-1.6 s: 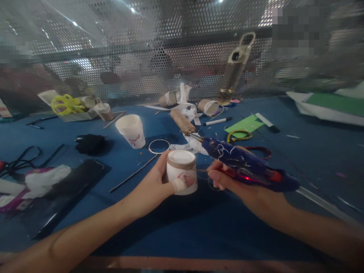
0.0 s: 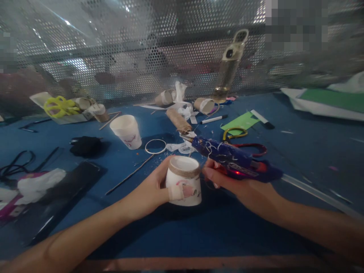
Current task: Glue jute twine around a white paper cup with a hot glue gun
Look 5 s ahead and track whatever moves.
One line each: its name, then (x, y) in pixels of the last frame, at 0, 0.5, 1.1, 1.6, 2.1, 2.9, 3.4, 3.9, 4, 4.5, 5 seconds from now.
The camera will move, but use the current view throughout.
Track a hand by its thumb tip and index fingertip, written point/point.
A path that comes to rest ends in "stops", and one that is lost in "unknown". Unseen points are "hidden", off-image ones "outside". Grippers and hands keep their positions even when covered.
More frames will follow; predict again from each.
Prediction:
white paper cup with twine band: (184, 181) (184, 183) (183, 183) (184, 183) (167, 167) (166, 174) (167, 168) (166, 166) (165, 165) (164, 167) (165, 169)
blue hot glue gun: (234, 159) (235, 161) (232, 160) (235, 161) (252, 186) (256, 195) (254, 196) (252, 196) (252, 193) stops
jute twine: (201, 170) (201, 172) (199, 170) (200, 173) (194, 173) (188, 180) (188, 182) (187, 180) (186, 179) stops
left hand: (194, 187)/(190, 168) (196, 190)/(193, 170) (198, 195)/(187, 164) (202, 203)/(191, 165) (177, 183)/(170, 145) (168, 191)/(175, 149) (174, 184)/(172, 147) (176, 181)/(171, 146) (175, 179)/(170, 145) (173, 180)/(169, 144) (179, 182)/(170, 148)
right hand: (201, 166)/(211, 174) (201, 169)/(212, 173) (196, 173)/(211, 170) (196, 174)/(211, 172) (210, 185)/(221, 184) (222, 185)/(239, 195) (228, 178)/(241, 190) (227, 177)/(243, 193) (229, 176)/(243, 192) (225, 178)/(239, 192) (225, 180)/(238, 191)

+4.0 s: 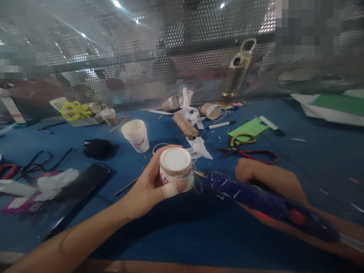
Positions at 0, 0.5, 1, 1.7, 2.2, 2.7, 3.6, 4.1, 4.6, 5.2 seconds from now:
white paper cup with twine band: (176, 170) (176, 171) (177, 174) (178, 175) (177, 176) (180, 176) (188, 174) (187, 176) (189, 181) (193, 185)
blue hot glue gun: (264, 202) (263, 200) (262, 201) (262, 206) (265, 202) (262, 211) (247, 180) (248, 170) (248, 167) (247, 165)
jute twine: (197, 184) (195, 185) (195, 185) (195, 182) (193, 181) (195, 185) (205, 183) (207, 172) (208, 173) (211, 174)
left hand: (186, 184)/(181, 150) (185, 185)/(181, 150) (191, 186)/(181, 154) (192, 186)/(184, 156) (182, 192)/(183, 156) (190, 190)/(186, 157) (205, 183)/(190, 159) (205, 185)/(189, 159) (203, 187)/(193, 164) (205, 191)/(198, 169)
right hand: (241, 183)/(255, 200) (237, 185)/(251, 200) (236, 187)/(250, 199) (236, 190)/(252, 201) (238, 189)/(252, 199) (237, 193)/(248, 199) (206, 199)/(213, 174) (210, 178)/(218, 173) (210, 176)/(220, 176) (212, 174)/(223, 181)

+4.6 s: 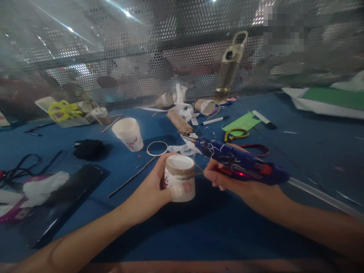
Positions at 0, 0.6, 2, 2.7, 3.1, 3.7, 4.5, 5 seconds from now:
white paper cup with twine band: (180, 178) (185, 183) (188, 187) (176, 181) (162, 173) (163, 171) (166, 175) (168, 174)
blue hot glue gun: (238, 162) (237, 160) (238, 166) (238, 166) (237, 165) (255, 178) (256, 184) (259, 192)
jute twine: (199, 170) (203, 171) (204, 173) (199, 170) (193, 165) (191, 162) stops
left hand: (194, 184)/(185, 161) (196, 188)/(190, 166) (205, 199)/(193, 169) (188, 193)/(180, 161) (163, 176)/(171, 147) (166, 171)/(169, 150) (161, 178)/(169, 150) (165, 179)/(171, 151)
right hand: (201, 172)/(211, 172) (203, 170)/(214, 177) (202, 179)/(215, 172) (205, 171)/(215, 171) (207, 171)/(213, 168) (216, 174)/(227, 179) (224, 180)/(238, 190) (224, 181)/(242, 193)

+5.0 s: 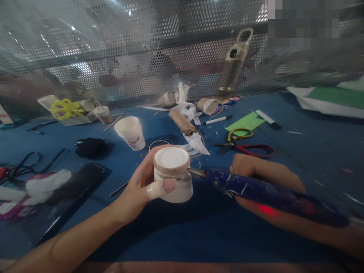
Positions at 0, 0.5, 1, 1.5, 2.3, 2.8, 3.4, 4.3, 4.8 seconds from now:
jute twine: (195, 162) (195, 162) (194, 162) (195, 162) (191, 168) (192, 170) (192, 165) stops
left hand: (170, 180)/(175, 151) (171, 180)/(174, 151) (173, 180)/(175, 150) (174, 180)/(175, 150) (167, 179)/(176, 148) (166, 178)/(176, 150) (166, 177)/(176, 149) (165, 175)/(174, 148) (164, 173)/(178, 148)

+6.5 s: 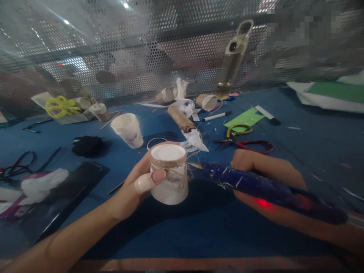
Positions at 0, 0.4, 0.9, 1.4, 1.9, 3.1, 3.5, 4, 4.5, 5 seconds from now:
white paper cup with twine band: (169, 174) (171, 173) (187, 177) (184, 176) (186, 178) (192, 183) stops
blue hot glue gun: (266, 190) (270, 184) (253, 178) (257, 178) (261, 167) (247, 158) (249, 158) (244, 163) stops
jute twine: (191, 165) (192, 166) (204, 180) (204, 173) (209, 174) stops
left hand: (161, 168)/(178, 144) (164, 169)/(176, 147) (197, 179)/(192, 155) (197, 177)/(187, 153) (196, 179)/(190, 156) (196, 183)/(194, 162) (195, 183)/(195, 161) (200, 184)/(201, 160) stops
right hand: (231, 179)/(249, 192) (231, 173)/(246, 185) (206, 185)/(222, 174) (213, 175)/(220, 171) (215, 171)/(221, 169) (210, 168)/(221, 169) (211, 169)/(221, 170) (208, 173)/(220, 171) stops

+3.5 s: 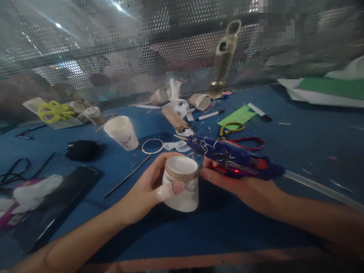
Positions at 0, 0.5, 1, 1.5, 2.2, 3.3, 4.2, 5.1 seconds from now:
white paper cup with twine band: (181, 184) (180, 183) (181, 182) (180, 184) (180, 185) (181, 184) (158, 167) (146, 169)
blue hot glue gun: (233, 156) (229, 161) (228, 162) (228, 162) (227, 163) (224, 163) (231, 161) (237, 157)
jute twine: (200, 171) (198, 173) (199, 173) (199, 173) (198, 172) (197, 172) (187, 161) (182, 164)
left hand: (183, 183)/(184, 161) (187, 183)/(189, 160) (188, 183)/(189, 162) (187, 184)/(190, 161) (191, 189)/(191, 163) (190, 186)/(188, 163) (162, 167)/(162, 144) (143, 162)/(156, 141)
right hand: (198, 168)/(208, 168) (196, 172)/(207, 170) (201, 171)/(208, 171) (199, 173)/(209, 171) (199, 172)/(208, 171) (195, 172)/(207, 169) (198, 169)/(210, 166) (203, 177)/(212, 161)

